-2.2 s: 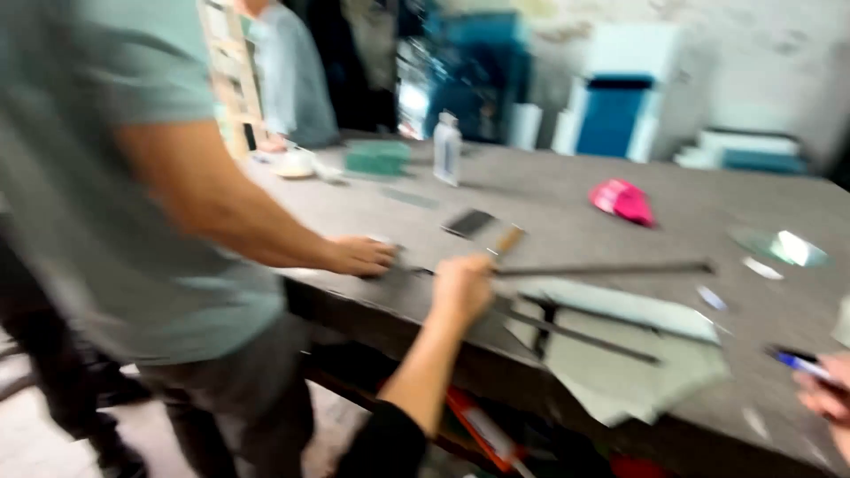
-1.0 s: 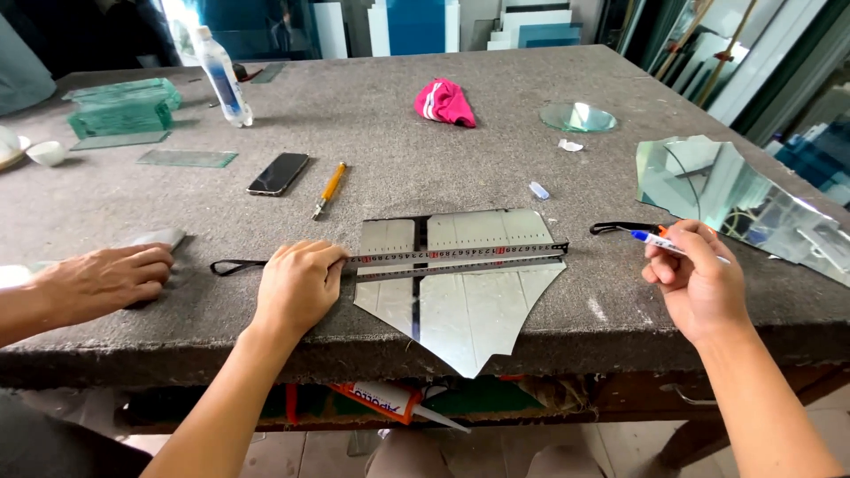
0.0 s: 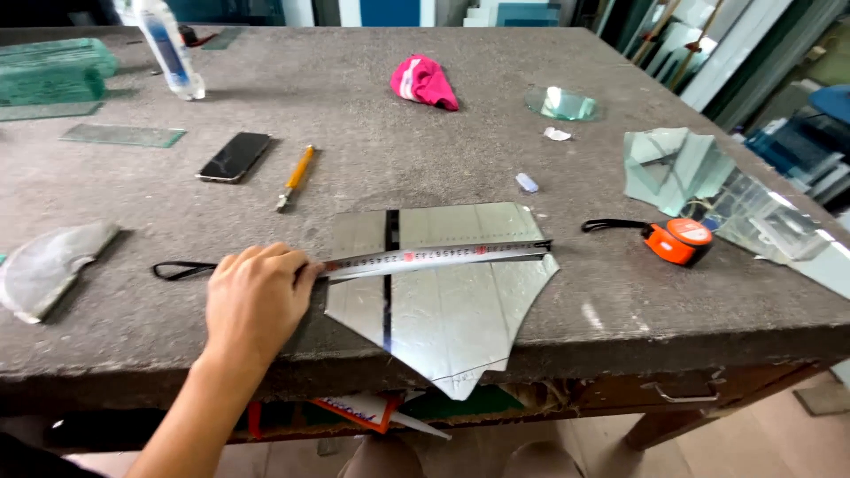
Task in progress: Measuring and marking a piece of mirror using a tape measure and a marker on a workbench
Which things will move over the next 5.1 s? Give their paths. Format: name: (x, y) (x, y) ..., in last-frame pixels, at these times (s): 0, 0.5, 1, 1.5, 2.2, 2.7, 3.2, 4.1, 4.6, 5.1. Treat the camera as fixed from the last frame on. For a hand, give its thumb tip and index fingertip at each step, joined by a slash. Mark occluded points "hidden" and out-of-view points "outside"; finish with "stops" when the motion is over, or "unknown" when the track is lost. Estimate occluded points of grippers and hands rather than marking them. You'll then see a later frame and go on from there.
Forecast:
orange and black tape measure with belt clip: (282, 279) (276, 284) (280, 287) (276, 287) (267, 289) (188, 300) (180, 302) (187, 289) (186, 291) (193, 291)
white marker with blue tip: (643, 252) (630, 250) (609, 215) (627, 211) (573, 233) (576, 238) (570, 216) (574, 228) (617, 221) (602, 232)
left hand: (310, 269)/(301, 273) (319, 273)/(302, 284) (309, 270)/(302, 276) (303, 266)/(304, 273) (301, 299)/(283, 268) (228, 316)/(214, 281) (216, 304)/(209, 284) (497, 252)/(491, 247) stops
right hand: (460, 454)/(466, 458) (619, 240)/(600, 257) (614, 187)/(589, 217) (602, 198)/(583, 215) (543, 250)/(565, 249) (546, 250)/(566, 252) (543, 256)/(545, 263) (539, 243)/(559, 238) (624, 194)/(588, 209) (564, 228)/(583, 234)

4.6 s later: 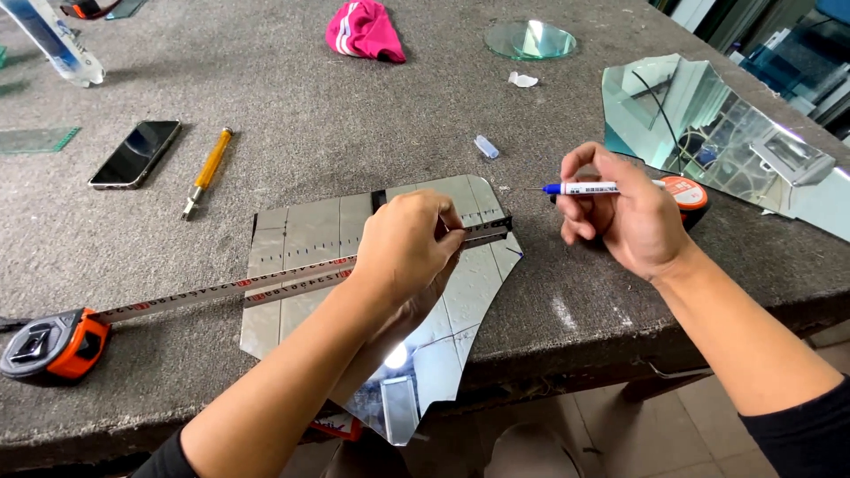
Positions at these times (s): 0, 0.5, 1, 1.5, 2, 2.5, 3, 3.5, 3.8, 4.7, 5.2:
orange and black tape measure with belt clip: (56, 347) (65, 345) (91, 344) (111, 340) stops
white marker with blue tip: (596, 187) (579, 202) (567, 206) (567, 206) (569, 207) (562, 205) stops
right hand: (602, 153)/(560, 173) (534, 201)/(556, 206) (527, 207)/(551, 215) (525, 207)/(551, 213) (527, 208)/(550, 215) (519, 206)/(543, 214) (517, 209)/(541, 215) (515, 206)/(540, 213) (517, 206)/(541, 212) (507, 209)/(529, 213) (511, 205)/(532, 210)

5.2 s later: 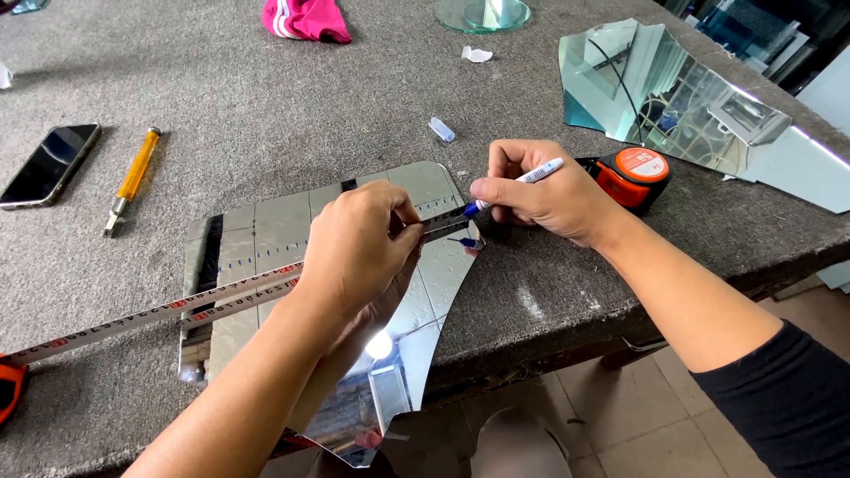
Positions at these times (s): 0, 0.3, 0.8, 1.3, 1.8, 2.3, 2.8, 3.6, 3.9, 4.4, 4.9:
orange and black tape measure with belt clip: (11, 389) (5, 389) (2, 391) (2, 389) (3, 390) outside outside outside outside outside outside
white marker with blue tip: (515, 186) (513, 187) (507, 194) (506, 195) (507, 193) (499, 199) (497, 200) (513, 182) (528, 169) stops
left hand: (410, 232)/(409, 229) (410, 231)/(409, 229) (412, 231)/(410, 229) (412, 231)/(410, 229) (411, 231)/(408, 229) (410, 230)/(409, 230) (410, 231)/(408, 230) (410, 230)/(409, 226) (375, 242)/(377, 239) (356, 249)/(353, 251) (356, 257)/(354, 254)
right hand: (468, 191)/(490, 195) (469, 191)/(483, 195) (464, 202)/(485, 201) (463, 202)/(484, 201) (465, 203)/(486, 201) (446, 217)/(468, 216) (444, 221)/(464, 217) (478, 177)/(503, 186) (503, 155)/(524, 171) (509, 158)/(534, 176) (508, 161)/(535, 177)

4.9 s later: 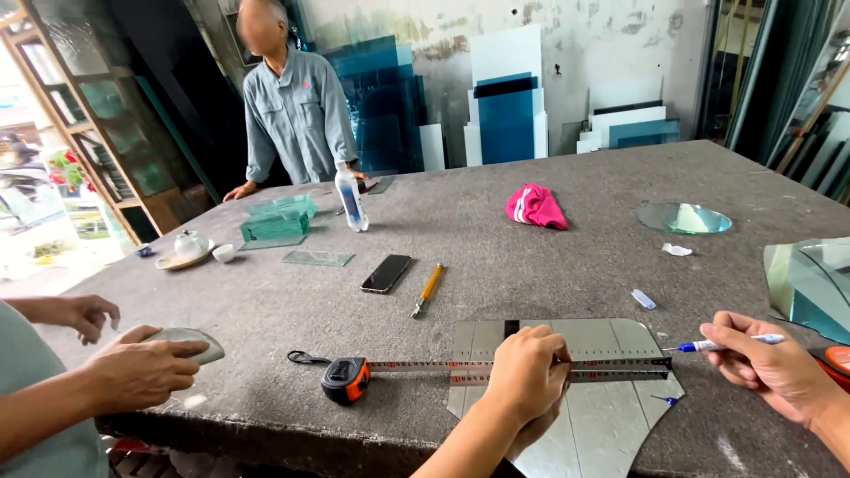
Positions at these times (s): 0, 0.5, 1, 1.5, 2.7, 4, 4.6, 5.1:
orange and black tape measure with belt clip: (345, 380) (349, 375) (355, 373) stops
white marker with blue tip: (725, 344) (706, 339) (698, 355) (694, 355) (691, 359) (681, 358) stops
right hand: (703, 329)/(732, 348) (679, 329)/(698, 343) (661, 347)/(681, 356) (660, 351)/(673, 352) (654, 367)/(666, 367) (642, 363)/(659, 366) (643, 366)/(661, 368) (654, 356)/(669, 361)

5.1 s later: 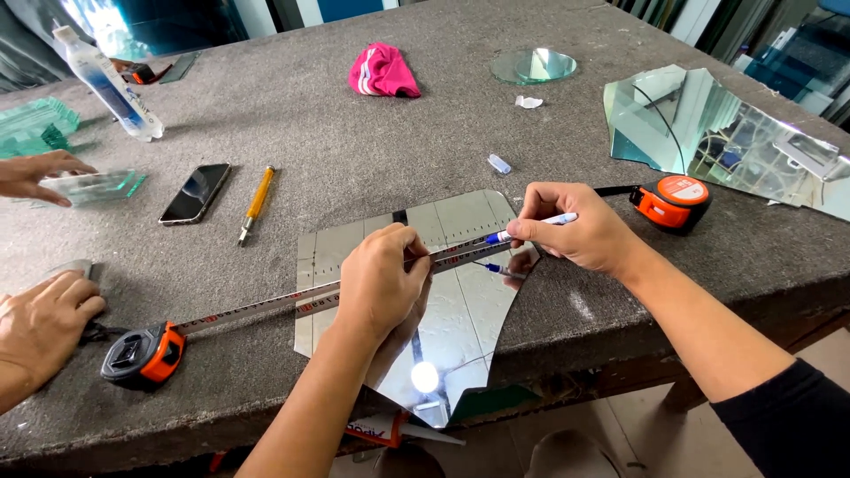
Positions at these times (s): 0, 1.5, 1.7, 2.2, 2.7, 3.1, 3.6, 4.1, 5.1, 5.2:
white marker with blue tip: (533, 228) (528, 232) (529, 230) (530, 226) (520, 235) (518, 235) (518, 236) (521, 230) (510, 236) (510, 236)
right hand: (509, 230)/(523, 232) (504, 236)/(517, 236) (507, 232)/(521, 233) (507, 226)/(523, 230) (495, 237)/(510, 240) (492, 238)/(507, 241) (490, 238)/(505, 241) (495, 231)/(512, 235) (482, 234)/(499, 241) (482, 234)/(499, 241)

